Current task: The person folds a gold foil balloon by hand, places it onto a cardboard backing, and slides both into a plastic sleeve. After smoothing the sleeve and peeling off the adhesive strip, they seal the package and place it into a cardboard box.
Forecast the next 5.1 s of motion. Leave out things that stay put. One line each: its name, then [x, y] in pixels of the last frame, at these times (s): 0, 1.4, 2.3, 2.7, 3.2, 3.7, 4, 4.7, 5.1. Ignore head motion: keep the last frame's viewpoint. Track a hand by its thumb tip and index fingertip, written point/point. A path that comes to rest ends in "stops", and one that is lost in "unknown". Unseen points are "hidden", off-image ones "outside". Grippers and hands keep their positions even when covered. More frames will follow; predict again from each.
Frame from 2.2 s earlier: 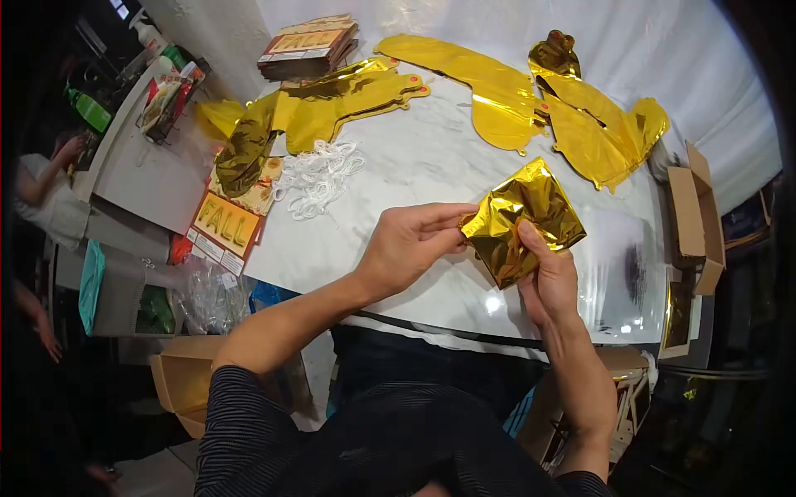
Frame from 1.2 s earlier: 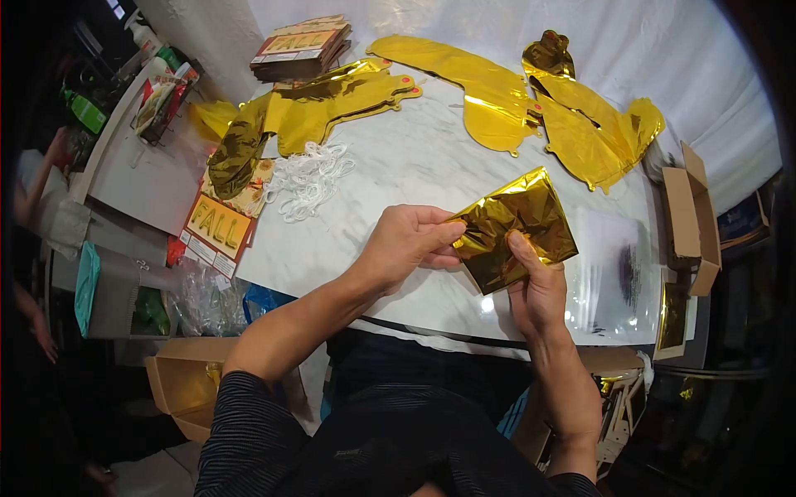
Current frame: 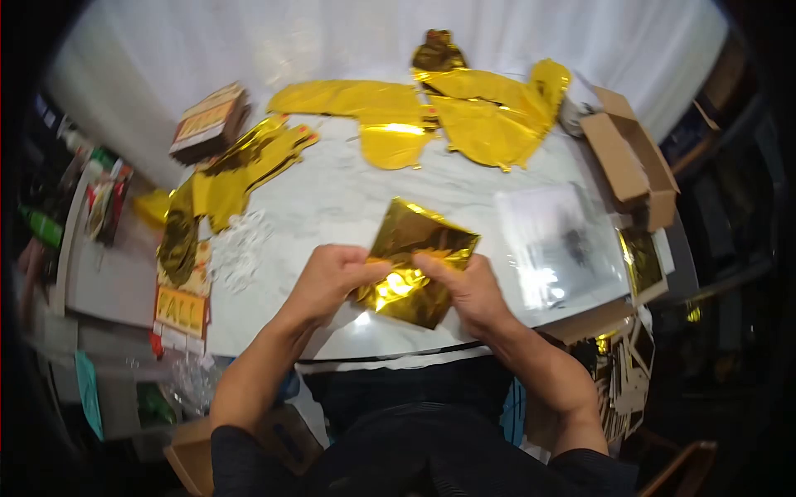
folded gold foil balloon: [414, 263] [493, 322] [442, 319] [446, 314] [439, 321] [478, 312] [528, 295] [507, 261] [491, 259]
cardboard backing card with FALL print: [183, 302] [183, 302] [194, 296] [178, 307] [129, 302] [303, 273] [406, 233] [422, 249] [422, 249]
left hand: [387, 272]/[381, 280] [421, 300]/[423, 298] [171, 313]/[165, 318] [145, 324]/[144, 329] [105, 334]/[107, 332] [347, 284]/[336, 263] [415, 279]/[419, 236] [248, 248]/[247, 242] [247, 285]/[236, 275]
right hand: [419, 259]/[415, 256] [497, 324]/[505, 305] [451, 325]/[452, 298] [454, 316]/[454, 292] [448, 325]/[448, 292] [490, 316]/[491, 286] [536, 295]/[539, 267] [518, 263]/[520, 231] [502, 260]/[503, 230]

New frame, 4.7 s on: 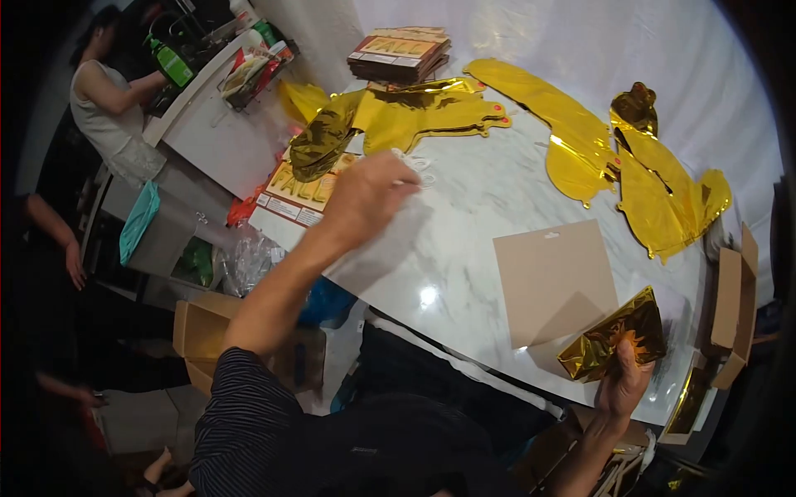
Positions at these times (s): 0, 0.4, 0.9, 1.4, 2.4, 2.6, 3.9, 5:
folded gold foil balloon: [616, 338] [606, 329] [609, 329] [609, 329] [650, 362] [647, 360] [644, 355] [582, 290]
small white string bundle: hidden hidden hidden [332, 143] [570, 279] [578, 284] [570, 292] hidden
left hand: [409, 189]/[412, 183] [382, 221]/[376, 204] [380, 190]/[373, 187] [321, 146]/[321, 141] [548, 296]/[560, 285] [542, 310]/[567, 301] [546, 243]/[556, 234] [541, 257]/[530, 235]
right hand: [624, 346]/[639, 319] [615, 335]/[629, 309] [618, 336]/[629, 312] [620, 337]/[631, 312] [657, 370]/[667, 349] [654, 365]/[663, 344] [651, 363]/[663, 341] [588, 286]/[586, 283]

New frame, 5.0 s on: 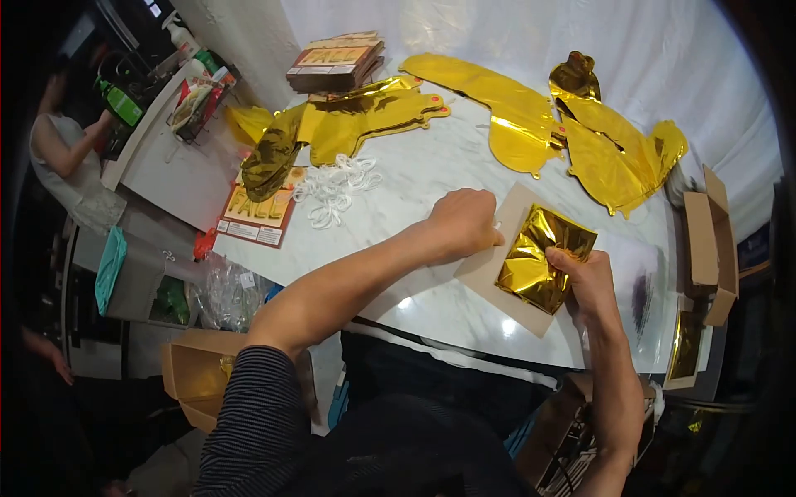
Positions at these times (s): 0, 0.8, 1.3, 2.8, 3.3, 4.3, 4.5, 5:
folded gold foil balloon: [546, 257] [543, 260] [540, 257] [550, 271] [543, 263] [547, 270] [547, 265] [548, 275]
cardboard backing card with FALL print: [526, 258] [525, 256] [529, 252] [542, 268] [537, 262] [541, 269] [541, 265] [536, 278]
left hand: [498, 233]/[483, 214] [527, 249]/[526, 232] [528, 249]/[523, 236] [538, 260]/[535, 246] [529, 250]/[524, 241] [534, 255]/[531, 247] [532, 251]/[533, 242] [532, 266]/[534, 250]
right hand: [550, 251]/[549, 250] [544, 255]/[544, 253] [544, 257]/[544, 251] [584, 286]/[571, 281] [585, 309]/[600, 280] [579, 330]/[568, 315] [576, 326]/[568, 309] [575, 307]/[564, 279]

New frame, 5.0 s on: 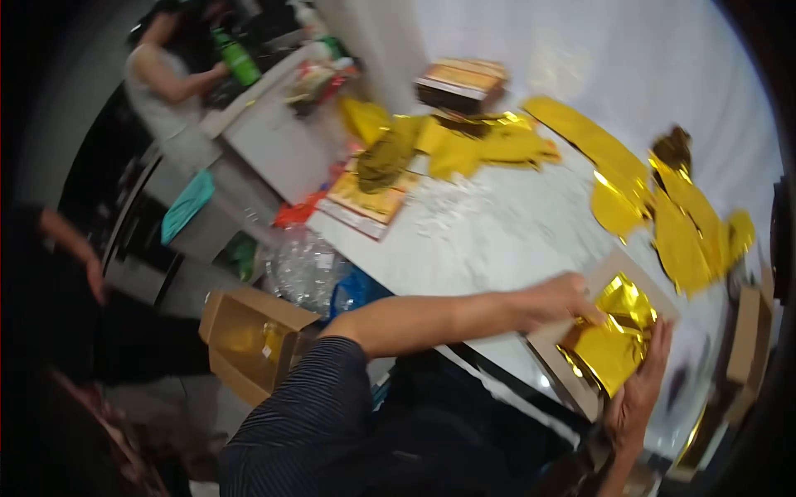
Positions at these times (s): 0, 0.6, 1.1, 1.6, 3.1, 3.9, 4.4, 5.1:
folded gold foil balloon: [613, 333] [609, 330] [614, 336] [608, 340] [592, 321] stops
cardboard backing card with FALL print: [603, 333] [602, 327] [608, 327] [603, 331] [584, 317] stops
left hand: [603, 321]/[607, 309] [600, 318]/[604, 307] [607, 324]/[608, 309] [604, 325]/[607, 311] [542, 316]/[562, 317] [554, 323]/[551, 318] [546, 322]/[564, 319] [544, 313]/[573, 312]
right hand: [628, 367]/[626, 340] [623, 380]/[623, 365] [633, 351]/[628, 338] [622, 358]/[624, 350] [634, 316]/[637, 317] [634, 316]/[633, 321] [638, 315]/[638, 319] [633, 312]/[637, 315]

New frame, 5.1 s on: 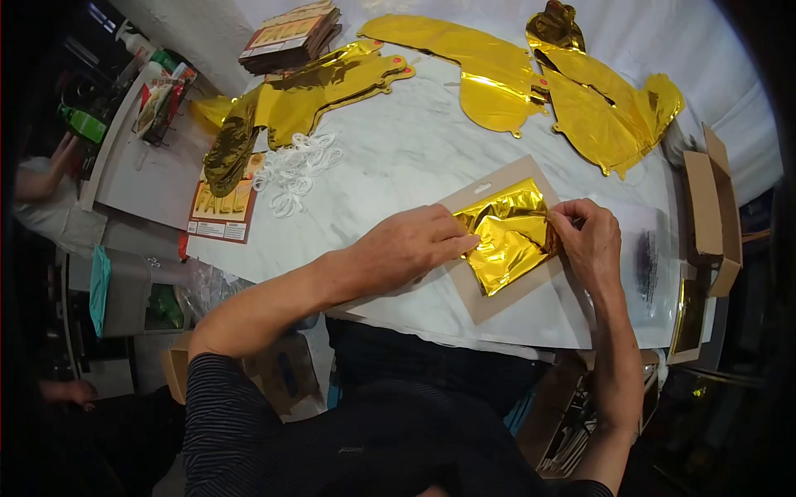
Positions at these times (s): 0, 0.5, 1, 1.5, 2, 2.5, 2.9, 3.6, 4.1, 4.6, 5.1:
left hand: [440, 253]/[475, 241] [444, 256]/[476, 248] [464, 259]/[457, 255] [450, 281]/[473, 258] [513, 265]/[528, 210] [501, 288]/[534, 244] [498, 287]/[534, 247] stops
right hand: [556, 214]/[563, 214] [557, 213]/[561, 213] [557, 213]/[561, 214] [557, 212]/[560, 213] [557, 213]/[562, 213] [562, 216]/[560, 214] [562, 236]/[562, 217] [546, 314]/[555, 245] [512, 275]/[517, 193] [530, 291]/[543, 205] [563, 263]/[578, 218]

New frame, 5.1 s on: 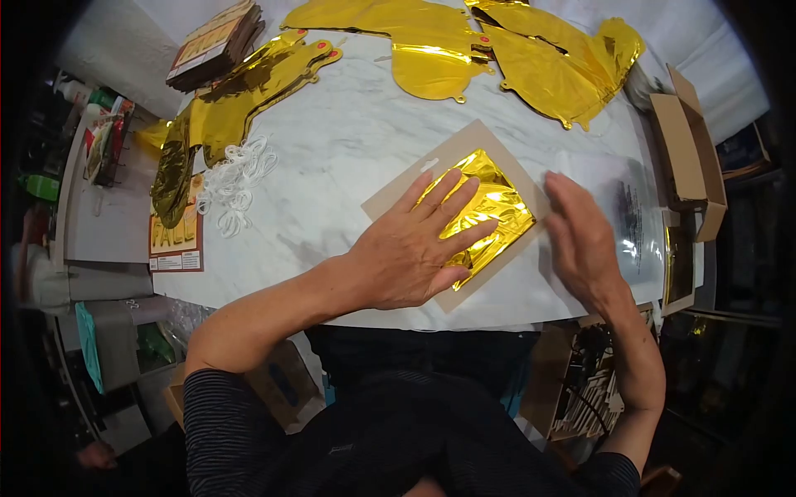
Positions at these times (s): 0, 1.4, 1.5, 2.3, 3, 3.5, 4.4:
folded gold foil balloon: hidden [485, 220] [484, 221] [495, 232] [564, 259] [561, 289] [598, 294]
cardboard backing card with FALL print: [458, 214] [466, 215] [465, 217] [489, 217] [552, 245] [549, 268] [582, 273]
right hand: [533, 234]/[542, 182] [499, 240]/[502, 227] [496, 235]/[494, 225] [517, 256]/[517, 226] [576, 279]/[566, 262] [565, 305]/[560, 282] [602, 309]/[595, 299]

